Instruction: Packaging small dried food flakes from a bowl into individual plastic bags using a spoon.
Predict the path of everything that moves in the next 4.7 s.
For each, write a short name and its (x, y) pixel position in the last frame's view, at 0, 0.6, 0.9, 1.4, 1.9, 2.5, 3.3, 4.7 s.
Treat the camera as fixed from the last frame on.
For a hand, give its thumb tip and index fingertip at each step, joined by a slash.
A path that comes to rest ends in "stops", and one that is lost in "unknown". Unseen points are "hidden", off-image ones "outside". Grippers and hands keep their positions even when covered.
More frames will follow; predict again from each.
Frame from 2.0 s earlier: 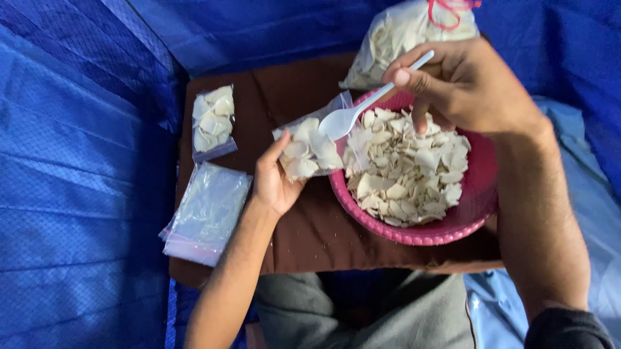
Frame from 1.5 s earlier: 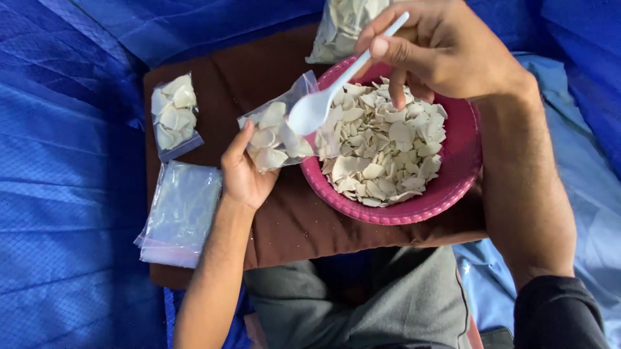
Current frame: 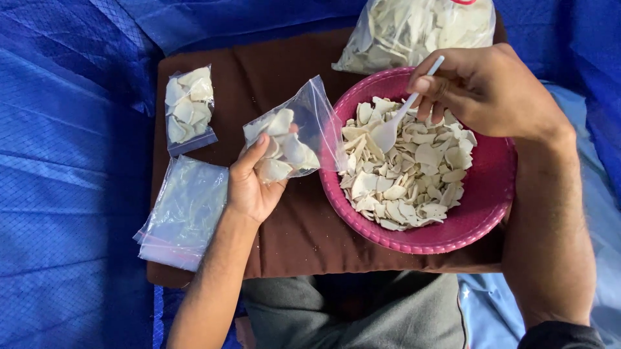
white plastic spoon: (404, 110) (406, 116) (407, 113) (412, 95) (402, 97) (397, 112) (408, 97) (408, 97)
small clear zip bag partly filled with flakes: (294, 138) (299, 144) (300, 145) (306, 148) (307, 149) (312, 152) (319, 158) (226, 147)
left hand: (265, 136)/(283, 120) (270, 140)/(289, 126) (271, 140)/(292, 126) (282, 144)/(301, 125) (274, 141)/(301, 127) (259, 140)/(285, 125) (299, 187)/(299, 164) (253, 192)/(243, 168)
right hand: (413, 85)/(418, 99) (419, 84)/(415, 96) (426, 79)/(420, 87) (446, 51)/(437, 62) (434, 86)/(425, 72) (410, 100)/(433, 15) (341, 174)/(323, 120) (249, 185)/(255, 160)

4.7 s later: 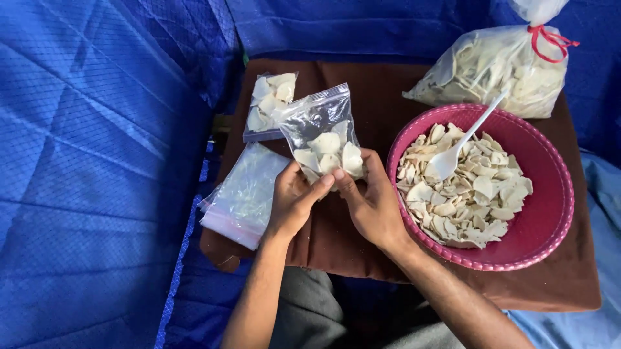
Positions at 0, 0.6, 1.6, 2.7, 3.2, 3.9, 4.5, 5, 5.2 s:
small clear zip bag partly filled with flakes: (323, 136) (326, 141) (329, 143) (331, 147) (336, 156) (332, 158) (331, 162) stops
left hand: (338, 178)/(327, 158) (332, 167)/(323, 143) (325, 178)/(311, 148) (331, 181)/(319, 156) (330, 185)/(323, 165) (311, 180)/(309, 163) (328, 175)/(323, 165) (335, 190)/(326, 174) (334, 189)/(324, 173)
right hand: (338, 170)/(343, 152) (338, 154)/(346, 148) (322, 178)/(332, 162) (339, 169)/(336, 161) (329, 174)/(333, 167) (339, 177)/(338, 146) (343, 175)/(338, 158) (348, 170)/(344, 156) (346, 171)/(345, 155)

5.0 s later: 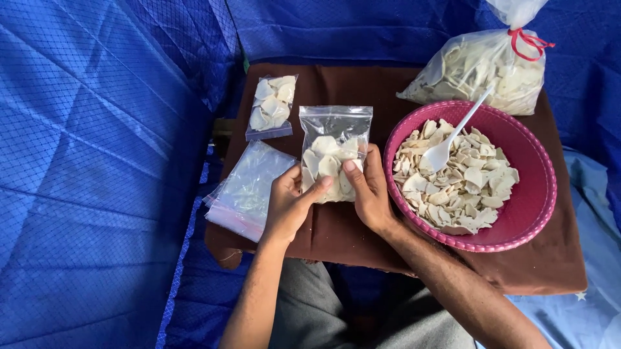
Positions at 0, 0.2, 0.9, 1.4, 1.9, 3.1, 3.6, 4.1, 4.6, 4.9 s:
white plastic spoon: (458, 130) (458, 130) (458, 130) (458, 130) (449, 125) (468, 135) (474, 142) (463, 132) (446, 155) (450, 152)
small clear zip bag partly filled with flakes: (334, 153) (333, 154) (340, 155) (363, 151) (380, 127) (380, 128) (375, 130) (381, 129) stops
left hand: (336, 179)/(326, 165) (334, 177)/(325, 165) (317, 162)/(325, 156) (348, 157)/(350, 143) (368, 130)/(368, 117) (367, 127)/(369, 118) (364, 129)/(363, 120) (370, 129)/(373, 126) (370, 129)/(374, 121) (367, 128)/(373, 121)
right hand: (347, 160)/(343, 147) (345, 160)/(344, 147) (336, 183)/(344, 160) (509, 129)/(502, 136) (456, 106)/(469, 120) (487, 115)/(481, 119) (480, 117)/(488, 127) (486, 109)/(480, 118) (471, 135)/(462, 137) (480, 126)/(473, 128)

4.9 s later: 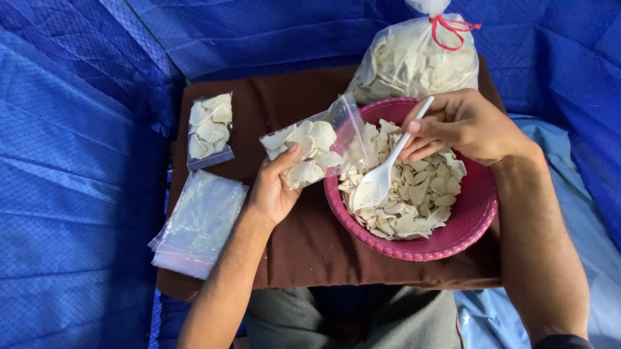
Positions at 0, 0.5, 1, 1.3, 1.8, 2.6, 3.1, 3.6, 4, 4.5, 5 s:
white plastic spoon: (393, 155) (442, 105) (429, 110) (431, 101) (391, 133) (373, 172) (381, 182) (453, 170) (435, 186) (447, 199) (472, 190)
small clear zip bag partly filled with flakes: (315, 144) (327, 157) (318, 154) (316, 150) (317, 156) (304, 189) (303, 200) (302, 205) (310, 207) (312, 208) (320, 201)
left hand: (297, 148)/(308, 135) (304, 158)/(317, 143) (299, 152)/(310, 139) (294, 149)/(310, 138) (300, 155)/(307, 137) (287, 193)/(305, 174) (279, 205)/(298, 185) (275, 206)/(291, 191) (283, 209)/(299, 191) (285, 209)/(306, 191) (294, 203)/(306, 187)
right hand: (410, 130)/(406, 132) (474, 73)/(475, 77) (458, 83)/(458, 88) (463, 76)/(462, 78) (413, 118)/(411, 117) (396, 157)/(396, 155) (408, 168)/(408, 166) (474, 154)/(472, 158) (452, 180)/(450, 179) (466, 191)/(464, 191) (502, 181)/(500, 184)

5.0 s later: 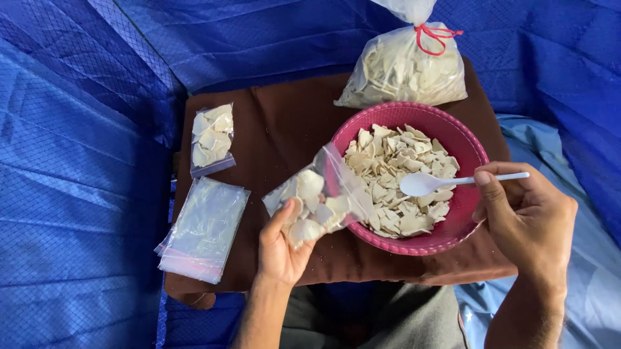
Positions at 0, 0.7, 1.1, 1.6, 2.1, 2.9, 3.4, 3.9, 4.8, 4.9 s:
white plastic spoon: (456, 181) (443, 182) (433, 174) (409, 172) (396, 179) (490, 159) (461, 184) (464, 185) (402, 183) (405, 181)
small clear zip bag partly filled with flakes: (316, 199) (303, 204) (305, 202) (303, 202) (318, 207) (302, 203) (310, 205) (309, 207) (325, 215) (323, 214)
left hand: (291, 201)/(302, 186) (279, 205)/(294, 190) (283, 203)/(300, 189) (279, 202)/(294, 189) (296, 207)/(307, 190) (277, 205)/(293, 190) (286, 204)/(303, 190) (283, 207)/(300, 191) (300, 212)/(314, 196) (297, 213)/(310, 195)
right hand: (482, 172)/(481, 174) (454, 184)/(452, 178) (451, 167)/(448, 168) (432, 159)/(427, 157) (424, 170)/(419, 165) (515, 146)/(513, 150) (481, 180)/(482, 178) (490, 176)/(488, 177) (428, 182)/(425, 177) (432, 180)/(432, 178)

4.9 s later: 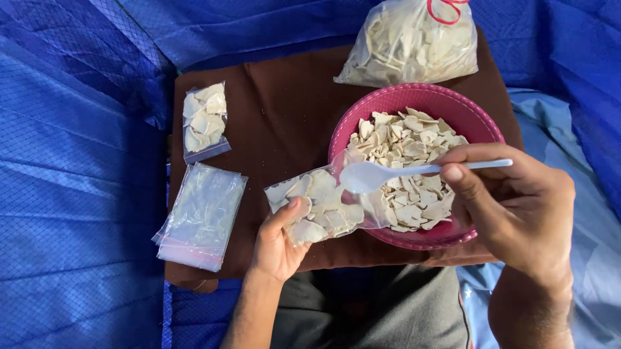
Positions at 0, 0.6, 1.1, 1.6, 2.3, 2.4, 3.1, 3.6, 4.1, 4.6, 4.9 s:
white plastic spoon: (415, 170) (433, 163) (430, 134) (486, 135) (436, 153) (427, 165) (469, 129) (471, 133) (465, 132) (446, 149) (447, 154)
small clear zip bag partly filled with flakes: (324, 201) (316, 203) (305, 194) (301, 193) (306, 194) (307, 194) (306, 193) (305, 193) (306, 194) (308, 195) (309, 199)
left hand: (298, 202)/(310, 181) (290, 203)/(305, 183) (278, 196)/(295, 182) (273, 195)/(287, 178) (280, 196)/(292, 178) (280, 196)/(292, 177) (279, 195)/(290, 177) (278, 197)/(290, 177) (277, 198)/(288, 178) (280, 197)/(293, 178) (282, 201)/(294, 184)
right hand: (446, 168)/(445, 166) (469, 157)/(465, 153) (448, 132)/(444, 130) (514, 129)/(509, 127) (451, 157)/(441, 154) (444, 173)/(430, 167) (489, 119)/(486, 119) (489, 124)/(485, 124) (486, 119)/(479, 123) (469, 136)/(460, 141) (480, 139)/(468, 142)

